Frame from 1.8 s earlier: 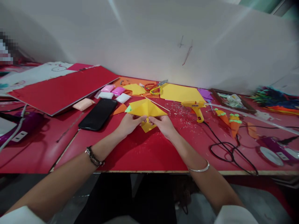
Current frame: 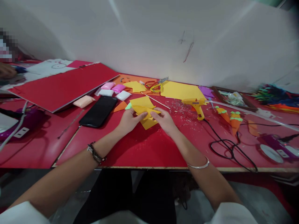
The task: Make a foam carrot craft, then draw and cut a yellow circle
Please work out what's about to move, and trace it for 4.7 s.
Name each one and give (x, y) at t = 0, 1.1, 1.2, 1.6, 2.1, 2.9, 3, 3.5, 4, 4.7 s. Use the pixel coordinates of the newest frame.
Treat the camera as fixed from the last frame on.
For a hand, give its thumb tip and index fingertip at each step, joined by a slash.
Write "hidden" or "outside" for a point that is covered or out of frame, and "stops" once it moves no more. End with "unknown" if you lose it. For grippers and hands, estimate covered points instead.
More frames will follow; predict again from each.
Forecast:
small folded yellow paper piece: (146, 112) (147, 113) (147, 113) (149, 117) (151, 116) (152, 118) (153, 121) (154, 124) (152, 116) (149, 113)
left hand: (148, 113)/(147, 110) (148, 114)/(150, 112) (148, 114)/(149, 113) (151, 118)/(151, 119) (149, 116)/(144, 125) (147, 116)/(141, 127) (149, 119)/(142, 130) (150, 122)/(143, 132) (147, 114)/(144, 124) (145, 111)/(143, 116)
right hand: (150, 113)/(149, 113) (152, 113)/(152, 115) (151, 114)/(152, 116) (151, 117)/(154, 123) (152, 113)/(158, 119) (152, 115)/(151, 118) (150, 118)/(149, 117) (151, 113)/(151, 118) (148, 122)/(146, 119) (147, 125)/(147, 131)

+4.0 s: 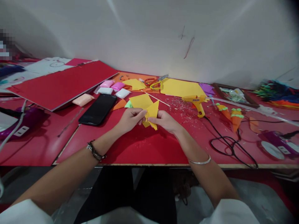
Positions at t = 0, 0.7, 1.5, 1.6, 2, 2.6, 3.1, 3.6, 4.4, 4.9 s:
left hand: (147, 111)/(144, 122) (145, 108)/(143, 114) (143, 107)/(141, 115) (144, 107)/(142, 116) (146, 110)/(143, 119) (149, 113)/(145, 123) (149, 114)/(144, 124) (148, 113)/(143, 123) (148, 111)/(146, 117) (149, 113)/(146, 123)
right hand: (148, 119)/(145, 117) (147, 123)/(147, 129) (150, 115)/(146, 110) (150, 115)/(146, 112) (149, 118)/(145, 117) (152, 112)/(153, 110) (151, 114)/(153, 101) (152, 112)/(147, 111) (153, 115)/(148, 112) (152, 112)/(155, 113)

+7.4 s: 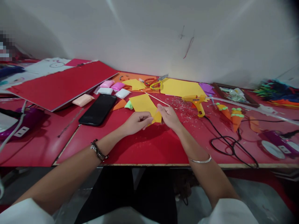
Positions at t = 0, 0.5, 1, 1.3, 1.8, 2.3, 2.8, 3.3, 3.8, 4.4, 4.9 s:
small folded yellow paper piece: (157, 116) (148, 104) (135, 99) (136, 99) (148, 99) (149, 105) (148, 108) (147, 110) stops
rectangular yellow paper sheet: (143, 105) (143, 105) (144, 111) (146, 112) (151, 117) (141, 132) (152, 99) (162, 95) (165, 125) (159, 134) (158, 127)
left hand: (154, 119)/(149, 126) (142, 105)/(140, 116) (136, 103)/(137, 107) (138, 105)/(140, 110) (144, 109)/(143, 117) (142, 112)/(136, 118) (137, 105)/(138, 107) (144, 116)/(141, 122) (153, 125)/(155, 121) (153, 139)/(159, 124) (151, 137)/(159, 124)
right hand: (157, 106)/(159, 118) (156, 110)/(156, 104) (152, 118)/(151, 109) (153, 117)/(151, 111) (160, 103)/(167, 94) (152, 113)/(149, 110) (167, 103)/(171, 91) (177, 105)/(175, 92) (179, 138)/(175, 136) (174, 145)/(168, 147) (172, 131)/(171, 135)

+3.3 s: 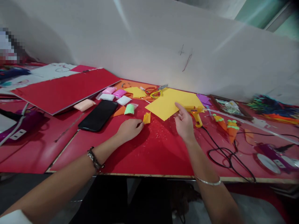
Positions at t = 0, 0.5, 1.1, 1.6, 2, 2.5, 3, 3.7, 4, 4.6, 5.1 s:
rectangular yellow paper sheet: (164, 106) (165, 135) (160, 143) (161, 138) (161, 129) (159, 139) (159, 143) (156, 140) stops
left hand: (144, 123)/(140, 130) (153, 133)/(154, 129) (152, 148)/(158, 133) (150, 145)/(158, 132) (150, 132)/(152, 137) (150, 137)/(148, 135) (151, 154)/(158, 134) (155, 153)/(158, 129) (155, 153)/(157, 130) (155, 156)/(158, 131) (153, 158)/(156, 135)
right hand: (176, 115)/(175, 103) (178, 147)/(174, 146) (173, 154)/(167, 156) (171, 140)/(170, 144) (180, 127)/(178, 116) (175, 147)/(165, 146) (173, 151)/(172, 152) (161, 137)/(163, 140) stops

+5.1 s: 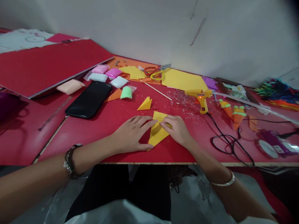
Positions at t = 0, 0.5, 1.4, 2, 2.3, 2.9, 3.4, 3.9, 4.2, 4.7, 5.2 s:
rectangular yellow paper sheet: (158, 129) (159, 129) (158, 129) (158, 129) (158, 129) (160, 127) (162, 127) stops
left hand: (153, 146)/(157, 122) (153, 148)/(157, 125) (153, 147)/(156, 127) (150, 150)/(158, 130) (150, 150)/(159, 132) (149, 151)/(159, 135) (148, 151)/(159, 135) (149, 151)/(160, 135) (148, 151)/(160, 135) (147, 154)/(159, 132) (157, 141)/(157, 131)
right hand: (161, 123)/(163, 127) (161, 123)/(164, 127) (161, 122)/(164, 127) (161, 122)/(164, 127) (162, 122)/(163, 127) (164, 134)/(160, 129) (164, 157)/(154, 147) (171, 147)/(163, 141) (182, 136)/(175, 131) (175, 132)/(172, 123) (175, 134)/(173, 124)

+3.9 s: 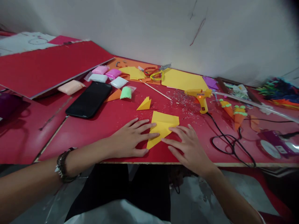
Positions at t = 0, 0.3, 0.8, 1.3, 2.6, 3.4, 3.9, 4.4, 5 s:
rectangular yellow paper sheet: (162, 126) (162, 126) (161, 127) (163, 126) (154, 142) (153, 145) (153, 139) (153, 137) (151, 139)
left hand: (148, 151)/(159, 135) (147, 151)/(159, 135) (146, 154)/(158, 132) (156, 141)/(157, 131) (140, 155)/(147, 149) (138, 154)/(141, 151) (141, 147)/(132, 148) (129, 144)/(150, 144) (113, 154)/(137, 151)
right hand: (171, 147)/(162, 141) (182, 136)/(175, 131) (175, 132)/(171, 122) (174, 134)/(172, 123) (162, 156)/(155, 149) (158, 157)/(154, 152) (157, 146)/(161, 146) (156, 144)/(164, 147) (159, 143)/(161, 143)

